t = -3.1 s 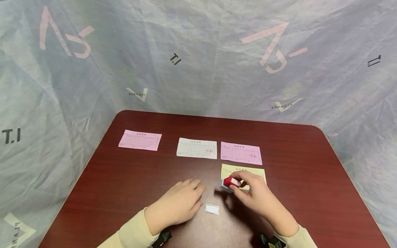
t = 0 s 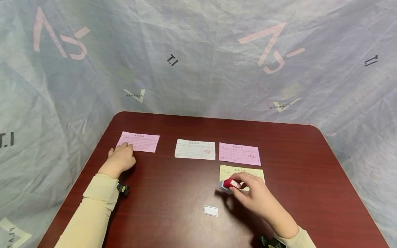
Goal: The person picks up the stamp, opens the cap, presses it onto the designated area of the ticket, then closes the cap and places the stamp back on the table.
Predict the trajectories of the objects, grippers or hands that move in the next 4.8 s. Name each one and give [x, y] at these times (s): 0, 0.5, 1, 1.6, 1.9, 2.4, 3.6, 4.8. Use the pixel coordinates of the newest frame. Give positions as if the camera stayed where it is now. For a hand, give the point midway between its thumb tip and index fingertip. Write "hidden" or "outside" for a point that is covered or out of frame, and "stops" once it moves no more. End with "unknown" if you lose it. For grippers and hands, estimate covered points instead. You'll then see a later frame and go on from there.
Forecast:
pink paper ticket: [138, 142] [137, 142] [137, 144] [137, 149] [139, 151] [141, 155] [150, 163] [163, 171]
left hand: [130, 152] [128, 153] [129, 158] [130, 164] [132, 166] [136, 169] [144, 178] [155, 186]

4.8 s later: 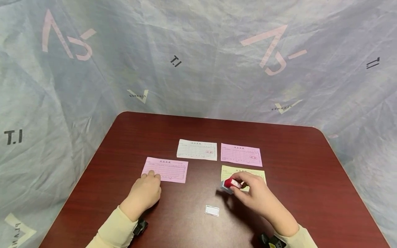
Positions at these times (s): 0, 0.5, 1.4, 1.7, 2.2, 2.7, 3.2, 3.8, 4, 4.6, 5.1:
red and gray stamp: [230, 185] [230, 185] [228, 185] [228, 185] [227, 185] [227, 185] [227, 185] [223, 184] [221, 183] [213, 178] [207, 176]
pink paper ticket: [165, 170] [168, 171] [172, 172] [174, 173] [178, 175] [181, 177] [184, 176] [190, 178] stops
left hand: [157, 186] [159, 189] [162, 188] [164, 188] [169, 189] [172, 191] [175, 191] [181, 193] [182, 194] stops
right hand: [232, 185] [231, 185] [231, 186] [231, 186] [230, 186] [230, 186] [229, 186] [225, 185] [222, 184] [213, 179] [206, 177]

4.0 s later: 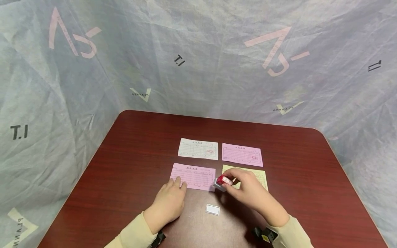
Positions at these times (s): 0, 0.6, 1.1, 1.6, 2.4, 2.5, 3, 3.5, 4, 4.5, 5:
red and gray stamp: [222, 182] [215, 177] [208, 175] [208, 176] [206, 175] [206, 175] [207, 175] [207, 175] [206, 175] [208, 174] [229, 167]
right hand: [224, 183] [214, 178] [207, 176] [206, 177] [207, 177] [207, 178] [207, 178] [208, 179] [207, 179] [209, 175] [230, 168]

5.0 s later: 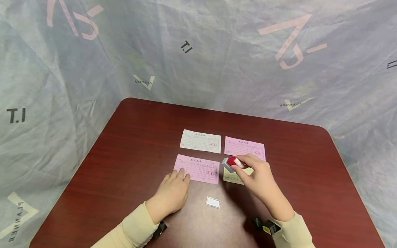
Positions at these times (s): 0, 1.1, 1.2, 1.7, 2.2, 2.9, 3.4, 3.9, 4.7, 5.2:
red and gray stamp: [232, 163] [240, 168] [241, 168] [242, 169] [241, 170] [242, 171] [242, 173] [242, 174] stops
left hand: [188, 183] [189, 178] [189, 178] [190, 177] [194, 175] [205, 193] [208, 201] [211, 207] [208, 203] [206, 202]
right hand: [233, 164] [242, 169] [243, 168] [245, 170] [244, 171] [244, 173] [244, 175] [244, 175] [244, 177] [241, 178]

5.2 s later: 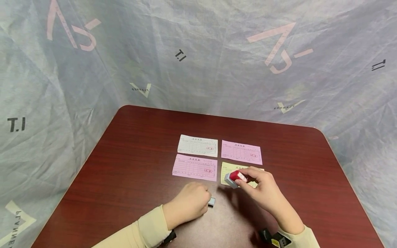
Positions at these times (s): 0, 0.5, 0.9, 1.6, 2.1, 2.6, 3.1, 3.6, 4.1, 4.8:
red and gray stamp: [235, 178] [231, 181] [230, 182] [228, 180] [226, 182] [226, 184] [225, 182] [225, 184] [224, 184] [228, 190]
small white stamp cap: [211, 201] [212, 192] [213, 188] [212, 183] [212, 184] [215, 184] [215, 182] [215, 185] [215, 184] hidden
left hand: [204, 204] [214, 196] [210, 193] [213, 184] [217, 187] [218, 186] [218, 187] [219, 191] [219, 189] [213, 188]
right hand: [236, 179] [233, 182] [233, 184] [231, 183] [230, 185] [230, 187] [230, 186] [229, 187] [228, 187] [230, 192]

